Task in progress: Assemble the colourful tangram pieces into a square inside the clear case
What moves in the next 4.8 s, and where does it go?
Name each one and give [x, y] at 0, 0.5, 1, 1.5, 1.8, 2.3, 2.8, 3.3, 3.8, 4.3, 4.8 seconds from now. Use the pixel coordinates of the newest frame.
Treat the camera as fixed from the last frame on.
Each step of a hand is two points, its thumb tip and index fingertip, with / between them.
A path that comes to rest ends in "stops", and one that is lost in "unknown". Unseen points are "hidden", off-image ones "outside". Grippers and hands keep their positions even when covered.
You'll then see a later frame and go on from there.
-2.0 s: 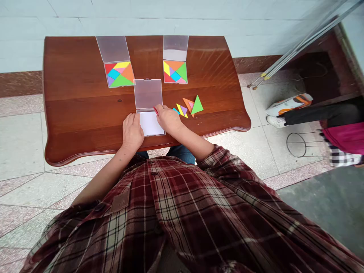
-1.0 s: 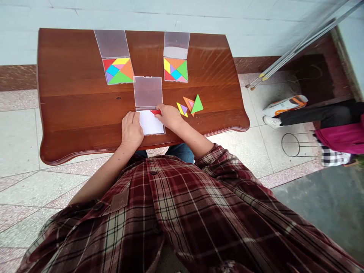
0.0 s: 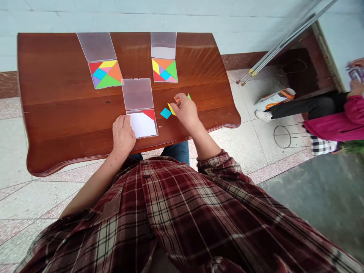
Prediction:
large green triangle: [189, 97] [190, 101] [159, 113] [138, 125] [135, 125] stops
large orange triangle: [177, 99] [177, 99] [177, 99] [177, 99] [177, 99] [177, 99] [179, 102] [180, 103] [182, 103] [186, 105] [151, 128]
right hand: [172, 105]/[174, 100] [184, 108]/[190, 101] [162, 108]/[162, 107] [142, 123]/[140, 118] [139, 126]/[137, 121] [142, 128]/[137, 127] [171, 105]/[166, 104] [181, 111]/[184, 103] [181, 108]/[185, 100] [191, 102]/[190, 103] [154, 121]/[152, 122]

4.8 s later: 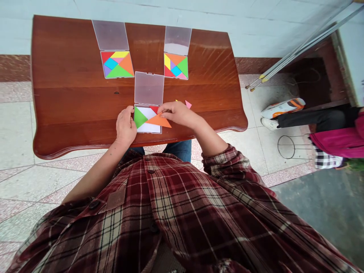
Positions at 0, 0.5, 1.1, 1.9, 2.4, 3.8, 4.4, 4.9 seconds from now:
large orange triangle: [159, 121] [149, 126] stops
left hand: [133, 119]/[135, 110] [133, 117]/[136, 111] [133, 118]/[136, 110] [133, 119]/[136, 111] [133, 118]/[136, 111] [128, 120]/[132, 110] [143, 137]/[139, 119] [144, 134]/[140, 120]
right hand: [161, 116]/[158, 117] [151, 120]/[146, 121] [152, 121]/[150, 121] [152, 121]/[149, 120] [155, 121]/[151, 122] [164, 111]/[158, 111] [189, 109]/[183, 106] [195, 110]/[191, 105]

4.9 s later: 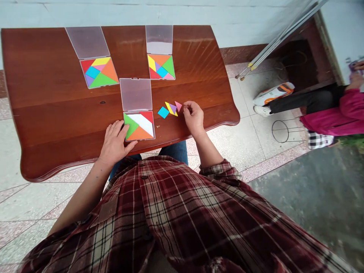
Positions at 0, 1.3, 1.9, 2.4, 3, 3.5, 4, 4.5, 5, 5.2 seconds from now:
yellow parallelogram: [169, 108] [169, 108] [167, 107] [147, 113] [132, 116] [133, 116] [131, 113] [134, 117] stops
small purple triangle: [173, 108] [183, 106] stops
right hand: [186, 110]/[181, 106] [178, 108]/[177, 102] [171, 112]/[169, 105] [153, 118]/[149, 111] [139, 118]/[135, 114] [140, 119]/[136, 113] [140, 118]/[138, 116] [142, 111]/[140, 114] [142, 117]/[140, 115] [142, 116]/[139, 115]

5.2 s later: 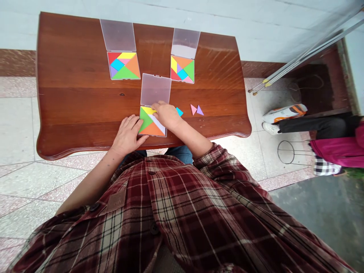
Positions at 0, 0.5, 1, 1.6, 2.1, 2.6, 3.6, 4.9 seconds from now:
blue square: [180, 111] [180, 111] [178, 112] [177, 113] [159, 121] stops
right hand: [156, 113]/[153, 111] [174, 106]/[169, 104] [182, 113]/[181, 107] [174, 117]/[175, 110] [158, 124]/[160, 116] [160, 123]/[161, 119] [203, 107]/[202, 106] [199, 109]/[199, 109]

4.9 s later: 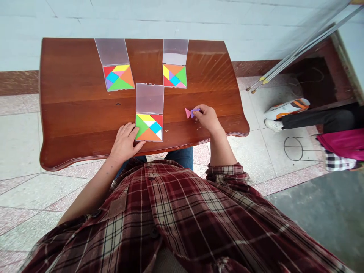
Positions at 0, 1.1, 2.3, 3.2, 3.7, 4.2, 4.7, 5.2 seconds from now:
small purple triangle: [194, 112] [155, 118] [150, 124] stops
right hand: [194, 113]/[194, 113] [156, 119]/[155, 117] [157, 123]/[155, 125] [156, 120]/[154, 124] [156, 120]/[153, 125] [156, 118]/[152, 122] [155, 116]/[153, 120] [186, 115]/[187, 112]

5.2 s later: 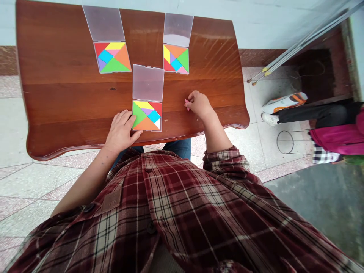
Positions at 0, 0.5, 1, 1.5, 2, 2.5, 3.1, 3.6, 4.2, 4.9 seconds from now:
small pink triangle: [188, 104] [189, 106] [184, 109] [159, 122] stops
right hand: [186, 105]/[187, 101] [186, 106]/[191, 106] [180, 108]/[184, 109] [165, 125]/[159, 127] [163, 122]/[160, 121] [156, 124]/[156, 119] [163, 122]/[158, 124] [164, 124]/[158, 122] [164, 125]/[158, 122] [167, 117]/[163, 118]

